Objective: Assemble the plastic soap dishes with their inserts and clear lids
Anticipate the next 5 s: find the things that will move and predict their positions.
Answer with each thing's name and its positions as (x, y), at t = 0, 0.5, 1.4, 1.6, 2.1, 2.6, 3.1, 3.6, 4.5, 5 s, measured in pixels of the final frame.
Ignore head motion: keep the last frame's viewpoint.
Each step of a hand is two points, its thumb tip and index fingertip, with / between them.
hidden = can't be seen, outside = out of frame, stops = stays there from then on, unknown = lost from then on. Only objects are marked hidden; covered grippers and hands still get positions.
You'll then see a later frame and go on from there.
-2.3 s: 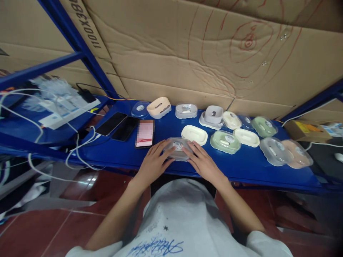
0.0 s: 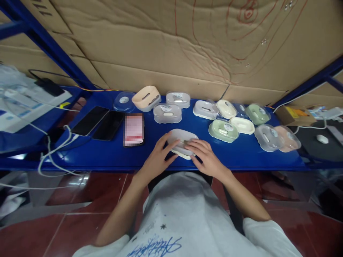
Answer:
gray slotted soap dish insert: (183, 141) (181, 141) (182, 144) (183, 144) (183, 145) (231, 107) (227, 106) (214, 99) (202, 107) (202, 107)
clear lid with sticker: (206, 109) (206, 109) (200, 109) (185, 139) (184, 142) (231, 103) (227, 103) (214, 96) (203, 104) (203, 104)
gray slotted soap dish insert: (206, 111) (206, 111) (206, 111) (206, 111) (206, 111) (206, 111) (206, 111) (206, 111) (189, 118) (180, 141)
cream soap dish base: hidden hidden hidden hidden hidden hidden hidden hidden (203, 120) (186, 154)
left hand: (176, 153)/(180, 140) (176, 153)/(180, 143) (176, 153)/(179, 141) (178, 155)/(173, 133) (178, 155)/(179, 139) (177, 154)/(178, 138) (177, 154)/(179, 146) (181, 150)/(185, 141) (189, 131)/(189, 121) (183, 152)/(186, 144)
right hand: (190, 158)/(183, 148) (186, 157)/(183, 148) (207, 117)/(206, 109) (193, 150)/(188, 140) (191, 157)/(185, 146) (230, 114)/(238, 100) (228, 113)/(234, 99) (215, 106)/(217, 93) (197, 132)/(196, 124) (190, 160)/(186, 145)

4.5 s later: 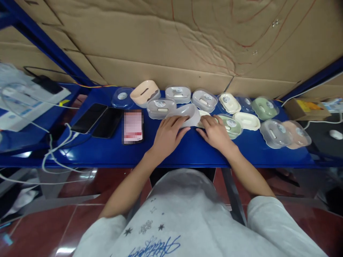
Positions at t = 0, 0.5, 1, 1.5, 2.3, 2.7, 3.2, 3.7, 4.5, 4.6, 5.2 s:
gray slotted soap dish insert: (186, 114) (178, 139) (178, 142) (179, 141) (177, 145) (178, 145) (193, 122) (197, 117) stops
cream soap dish base: (204, 116) (186, 152) hidden hidden hidden hidden hidden hidden hidden hidden hidden
clear lid with sticker: (228, 101) (228, 101) (228, 101) (227, 101) (178, 140) (179, 141) (193, 118) (197, 113) stops
cream soap dish base: (248, 121) (248, 121) (248, 121) (248, 121) (248, 121) (248, 121) (248, 121) (242, 118) (188, 134) (188, 135) (190, 136)
left hand: (189, 128)/(188, 118) (183, 150)/(186, 141) (173, 156)/(179, 146) (175, 154)/(178, 145) (177, 155)/(168, 129) (176, 155)/(170, 131) (173, 151)/(171, 131) (175, 152)/(178, 143) (178, 157)/(180, 140) (175, 153)/(178, 139) (143, 93)/(140, 93)
right hand: (197, 129)/(197, 120) (190, 158)/(186, 142) (189, 155)/(181, 149) (222, 106)/(230, 96) (186, 155)/(176, 145) (186, 155)/(177, 145) (201, 129)/(198, 113) (244, 126)/(241, 122) (188, 147)/(181, 142) (192, 148)/(184, 140) (194, 149)/(186, 142)

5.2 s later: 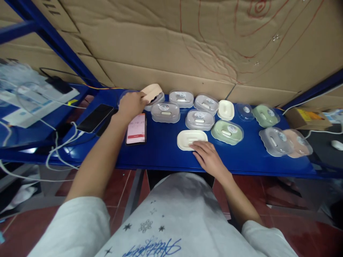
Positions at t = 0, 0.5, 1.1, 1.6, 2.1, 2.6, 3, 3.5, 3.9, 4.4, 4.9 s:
cream soap dish base: (192, 140) (187, 151) (187, 150) hidden hidden hidden hidden hidden hidden hidden hidden
peach slotted soap dish insert: (152, 92) (187, 140) (188, 138) (188, 141) (186, 146) (184, 149) (184, 149) (249, 108) (243, 111) (247, 113) (247, 113)
clear lid with sticker: (245, 111) (245, 111) (245, 111) (245, 111) (243, 110) (188, 145) (186, 146) (252, 105) (246, 109) (249, 111) (249, 111)
gray slotted soap dish insert: (158, 100) (158, 100) (158, 100) (158, 100) (158, 100) (158, 100) (158, 100) (158, 100) (151, 98) (146, 92) (152, 126)
cream soap dish base: (226, 110) (226, 110) (226, 110) (226, 110) (226, 110) (226, 110) (226, 110) (226, 110) (226, 110) (222, 106) (190, 123)
left hand: (148, 97)/(145, 97) (176, 154)/(184, 150) (181, 150)/(186, 145) (181, 153)/(183, 148) (181, 158)/(181, 142) (182, 160)/(174, 128) (183, 160)/(181, 133) (177, 149)/(175, 128) (148, 110)/(151, 102) (141, 100)/(139, 97) (142, 146)/(144, 139)
right hand: (195, 153)/(188, 146) (196, 153)/(192, 141) (197, 150)/(193, 142) (241, 118)/(237, 113) (242, 113)/(249, 108) (195, 160)/(187, 148) (192, 164)/(186, 150) (250, 119)/(261, 104) (244, 116)/(248, 108) (215, 115)/(223, 114) (217, 140)/(216, 137)

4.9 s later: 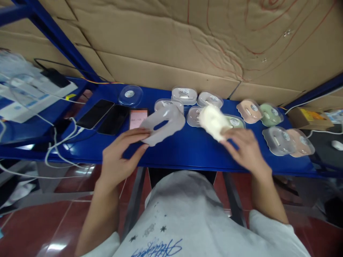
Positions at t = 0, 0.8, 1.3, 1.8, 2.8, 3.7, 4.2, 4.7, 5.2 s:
gray slotted soap dish insert: (210, 101) (210, 101) (210, 101) (210, 101) (210, 101) (210, 101) (210, 101) (208, 101) (215, 107)
gray slotted soap dish insert: (162, 124) (196, 141) (196, 142) (196, 143) (197, 143) (178, 114) (153, 96) (153, 98) (153, 99)
cream soap dish base: (214, 122) (196, 154) hidden hidden hidden hidden hidden hidden hidden
clear lid with sticker: (130, 95) (130, 95) (137, 95) (140, 90) (198, 139) (178, 110) (153, 92) (153, 93) (143, 92)
left hand: (147, 144)/(149, 137) (188, 155)/(190, 150) (146, 103)/(138, 96) (147, 93)/(136, 90) (195, 153)/(197, 134) (178, 126)/(168, 104) (155, 105)/(147, 88) (156, 101)/(150, 88) (145, 92)/(145, 87)
right hand: (222, 139)/(221, 136) (203, 156)/(199, 147) (205, 154)/(199, 147) (204, 154)/(199, 143) (206, 153)/(207, 137) (205, 154)/(207, 136) (206, 148)/(199, 143) (208, 106)/(210, 92) (218, 101)/(214, 98)

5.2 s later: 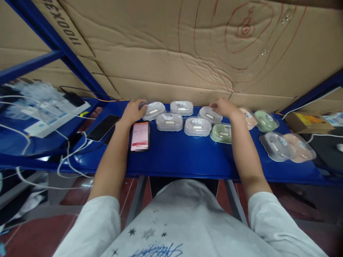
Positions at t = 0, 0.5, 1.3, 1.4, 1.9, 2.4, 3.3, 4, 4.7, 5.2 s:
clear lid with sticker: (169, 121) (169, 121) (169, 121) (169, 121) (172, 122) (166, 121) (155, 119) stops
gray slotted soap dish insert: (169, 124) (169, 124) (169, 124) (169, 124) (172, 126) (176, 123) (176, 119) (178, 120) (177, 121) (177, 118)
gray slotted soap dish insert: (210, 116) (206, 114) (211, 108) (212, 109) (219, 113) stops
gray slotted soap dish insert: (197, 128) (197, 128) (197, 128) (197, 128) (193, 128) (189, 136) (195, 129) stops
gray slotted soap dish insert: (153, 111) (156, 110) (159, 102) (157, 102) (155, 105) stops
left hand: (147, 106)/(147, 102) (156, 117)/(157, 110) (156, 105)/(157, 102) (156, 107)/(157, 101) (174, 133)/(176, 120) (175, 131)/(176, 128) (175, 124)/(184, 119) (178, 121)/(179, 114) (177, 121)/(178, 115) (175, 116)/(177, 114)
right hand: (213, 110)/(209, 107) (211, 120)/(207, 117) (219, 97)/(213, 93) (219, 97)/(214, 93) (194, 129)/(190, 120) (188, 141)/(186, 140) (197, 105)/(192, 101) (189, 112)/(186, 114) (190, 117)/(184, 112) (208, 96)/(203, 94)

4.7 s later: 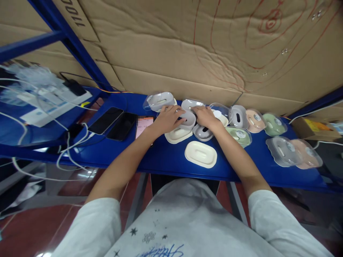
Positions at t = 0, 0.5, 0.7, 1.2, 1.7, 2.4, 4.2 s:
gray slotted soap dish insert: (185, 119) (185, 116) (180, 113) (177, 114) stops
cream soap dish base: (200, 154) (200, 154) (200, 154) (206, 147) (210, 136) (205, 134) (205, 134)
clear lid with sticker: (192, 104) (194, 98) (195, 95) stops
gray slotted soap dish insert: (189, 106) (197, 105) stops
green slotted soap dish insert: (240, 138) (240, 138) (240, 138) (240, 138) (240, 138) (224, 127) (220, 121)
clear lid with sticker: (241, 134) (241, 134) (241, 134) (238, 134) (236, 117) stops
left hand: (184, 119)/(185, 113) (182, 114)/(184, 111) (193, 127)/(195, 122) (202, 158)/(205, 146) (197, 137)/(201, 136) (202, 147)/(202, 144) (206, 136)/(208, 121)
right hand: (197, 115)/(191, 109) (218, 95)/(213, 92) (228, 101)/(223, 100) (234, 144)/(228, 127) (228, 122)/(226, 111) (226, 131)/(221, 125) unknown

